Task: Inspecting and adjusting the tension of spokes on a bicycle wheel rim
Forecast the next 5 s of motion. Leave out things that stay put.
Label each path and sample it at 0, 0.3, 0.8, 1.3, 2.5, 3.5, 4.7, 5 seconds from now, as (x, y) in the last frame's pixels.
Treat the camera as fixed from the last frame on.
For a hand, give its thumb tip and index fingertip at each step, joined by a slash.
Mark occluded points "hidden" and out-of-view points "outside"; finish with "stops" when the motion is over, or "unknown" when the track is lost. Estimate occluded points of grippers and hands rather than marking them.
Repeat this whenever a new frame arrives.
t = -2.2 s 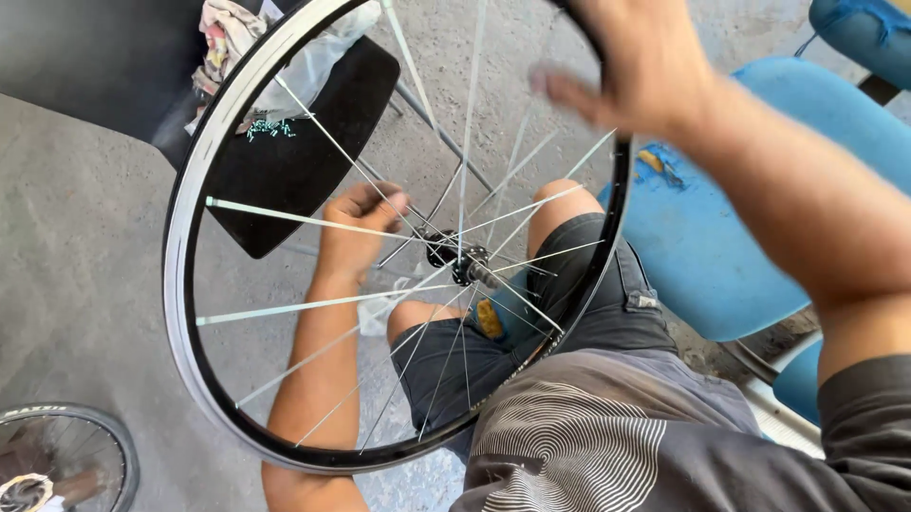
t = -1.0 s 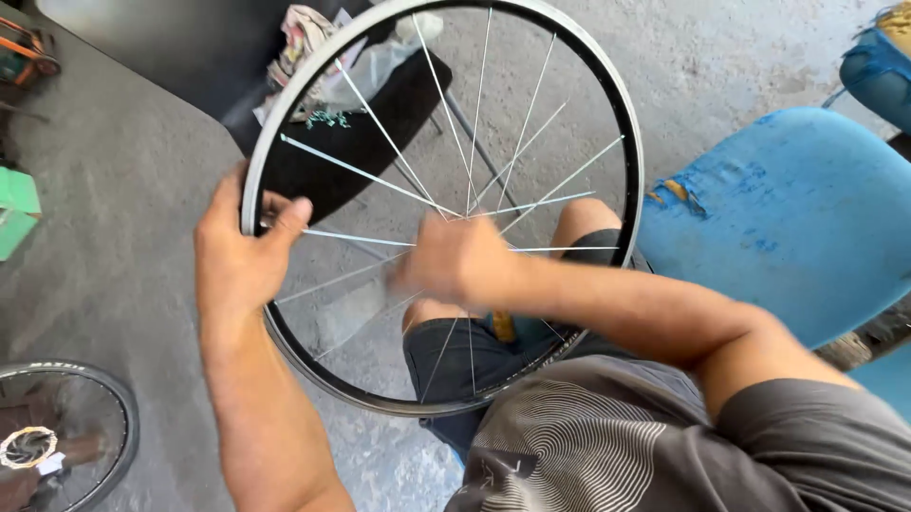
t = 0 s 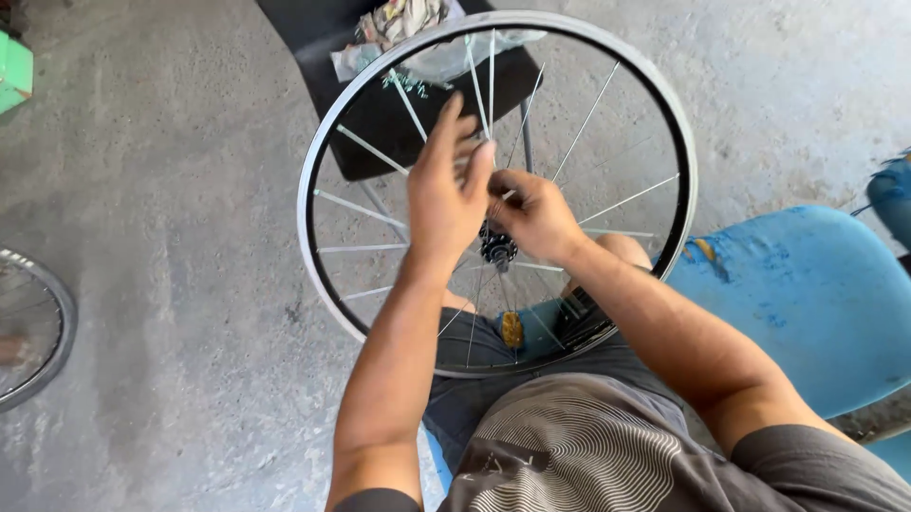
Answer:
black and silver spoked bicycle wheel: (497, 220) (489, 228) (479, 241) (482, 237) (355, 245) (459, 235) (473, 252) (469, 251)
left hand: (484, 146)/(452, 101) (457, 125)/(448, 81) (407, 149)/(396, 102) (443, 151)/(455, 110) (301, 215)/(336, 234) (453, 188)/(474, 226) (544, 189)/(553, 240) (537, 189)/(548, 238)
right hand: (479, 201)/(481, 196) (465, 217)/(474, 180) (429, 224)/(435, 201) (435, 245)/(461, 217) (445, 102)/(441, 103) (523, 11)/(515, 0) (651, 30)/outside (641, 37)/(640, 7)

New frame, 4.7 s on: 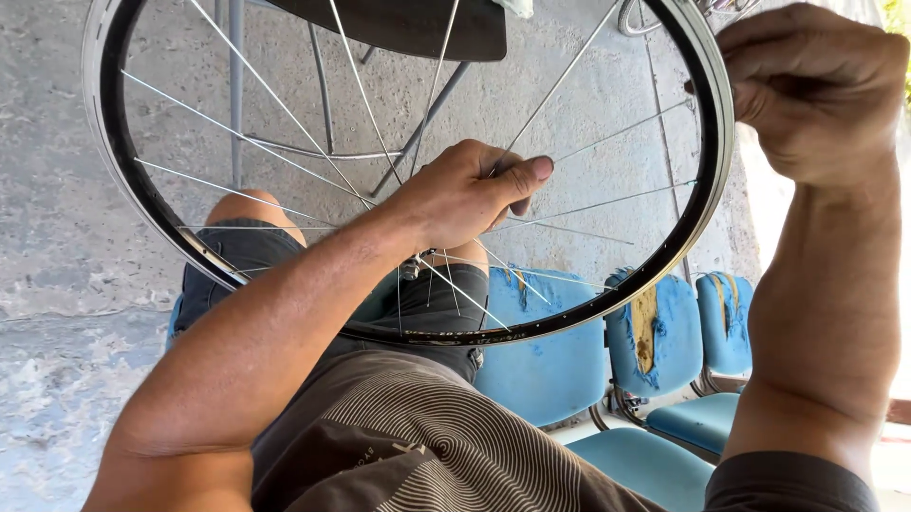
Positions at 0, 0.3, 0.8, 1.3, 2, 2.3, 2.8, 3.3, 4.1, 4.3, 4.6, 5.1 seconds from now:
black and silver spoked bicycle wheel: (410, 185) (408, 181) (406, 180) (409, 182) (408, 183) (407, 184) (403, 183) (388, 172) (394, 190) stops
left hand: (551, 166)/(516, 220) (547, 161)/(511, 215) (541, 160)/(502, 214) (543, 163)/(501, 218) (542, 163)/(498, 219) (540, 167)/(494, 222) (529, 156)/(492, 213) (506, 131)/(489, 140) (599, 7)/(592, 25) (588, 5)/(584, 22) (595, 7)/outside outside/(587, 25)
right hand: (709, 91)/(722, 64) (703, 91)/(717, 65) (707, 74)/(712, 70) (715, 82)/(718, 80) (716, 87)/(716, 81) (722, 97)/(720, 81) (748, 98)/(717, 66) (641, 89)/(670, 7) (608, 55)/outside (596, 51)/outside stops

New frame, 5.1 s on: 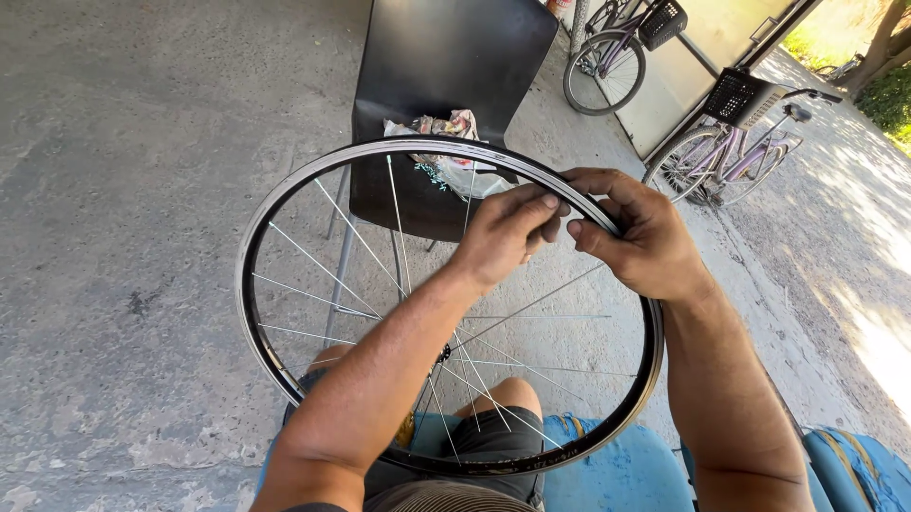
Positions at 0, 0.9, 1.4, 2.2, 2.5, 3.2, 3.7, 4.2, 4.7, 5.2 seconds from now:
left hand: (554, 199)/(561, 214) (554, 202)/(563, 215) (551, 200)/(559, 212) (547, 197)/(550, 210) (551, 200)/(549, 200) (538, 195)/(539, 196) (523, 195)/(533, 204) (546, 201)/(545, 200) (545, 201)/(542, 204) (539, 198)/(547, 205)
right hand: (561, 227)/(564, 192) (553, 230)/(553, 192) (553, 229)/(555, 189) (554, 228)/(554, 186) (556, 226)/(557, 188) (543, 219)/(544, 179) (540, 218)/(539, 181) (551, 224)/(551, 187) (548, 223)/(548, 187) (541, 226)/(540, 188)

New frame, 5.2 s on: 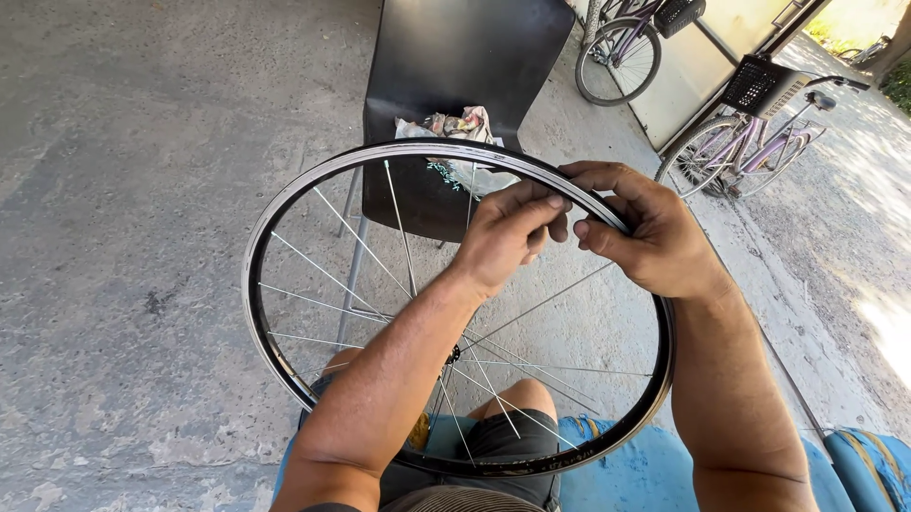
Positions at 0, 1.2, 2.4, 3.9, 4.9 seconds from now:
black and silver spoked bicycle wheel: (455, 327) (470, 334) (471, 325) (490, 319) (473, 308)
left hand: (557, 199)/(565, 207) (575, 210)/(581, 222) (556, 214)/(560, 219) (557, 234)/(558, 237) (552, 218)/(558, 233)
right hand: (561, 230)/(559, 190) (586, 240)/(585, 197) (592, 238)/(587, 197) (595, 243)/(597, 206) (584, 228)/(581, 190)

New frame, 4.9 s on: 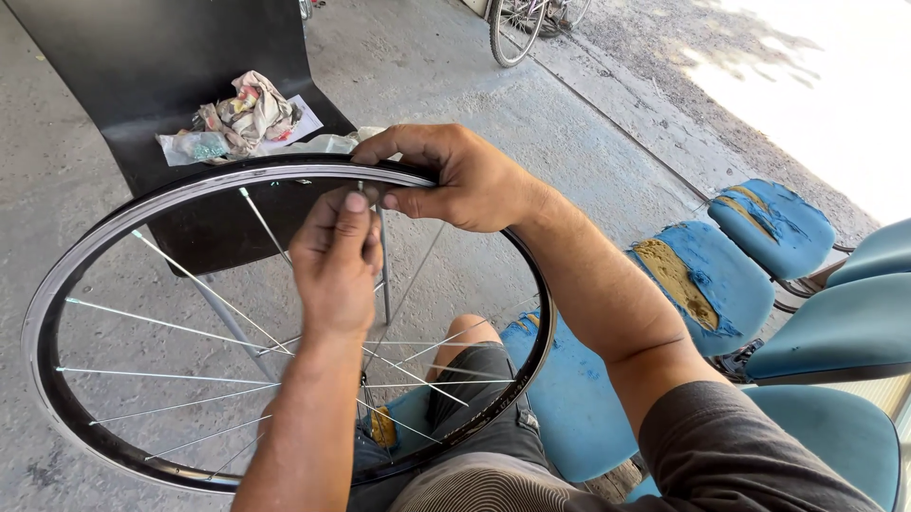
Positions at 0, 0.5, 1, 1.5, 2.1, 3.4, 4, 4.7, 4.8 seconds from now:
black and silver spoked bicycle wheel: (316, 344) (317, 348) (309, 350) (318, 356) (334, 361) (343, 341) (370, 303) (374, 293) (375, 295)
left hand: (352, 193)/(370, 204) (360, 186)/(355, 192) (337, 183)/(353, 201) (364, 221)/(377, 237) (402, 252)/(403, 263) (472, 379)/outside (574, 500)/(581, 472) (518, 285)/(494, 251) (504, 329)/(500, 302)
right hand: (378, 197)/(348, 158) (382, 201)/(356, 165) (370, 204)/(339, 167) (376, 209)/(347, 172) (408, 219)/(381, 180) (403, 211)/(382, 152) (438, 161)/(454, 149) (433, 159)/(456, 156) (430, 159)/(454, 160)

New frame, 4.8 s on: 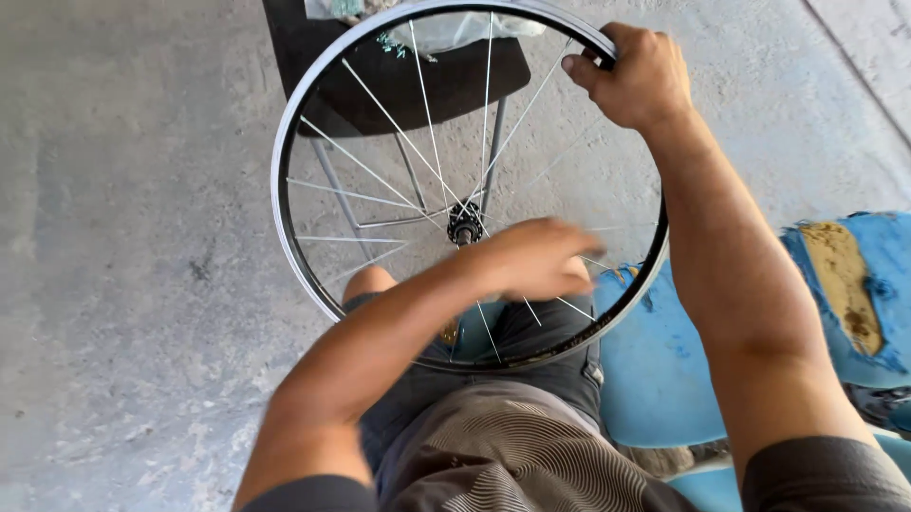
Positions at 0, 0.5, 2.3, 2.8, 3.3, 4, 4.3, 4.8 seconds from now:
black and silver spoked bicycle wheel: (467, 203) (503, 194) hidden (502, 241) (469, 211) (494, 193) (502, 196) (482, 212)
left hand: (591, 281)/(597, 251) (286, 140)/(310, 159) outside (392, 87)/(403, 80) (466, 175)/(465, 179) (362, 54)/(366, 54) (391, 101)/(356, 82) (316, 144)/(289, 133)
right hand: (570, 58)/(600, 66) (625, 55)/(645, 76) unknown

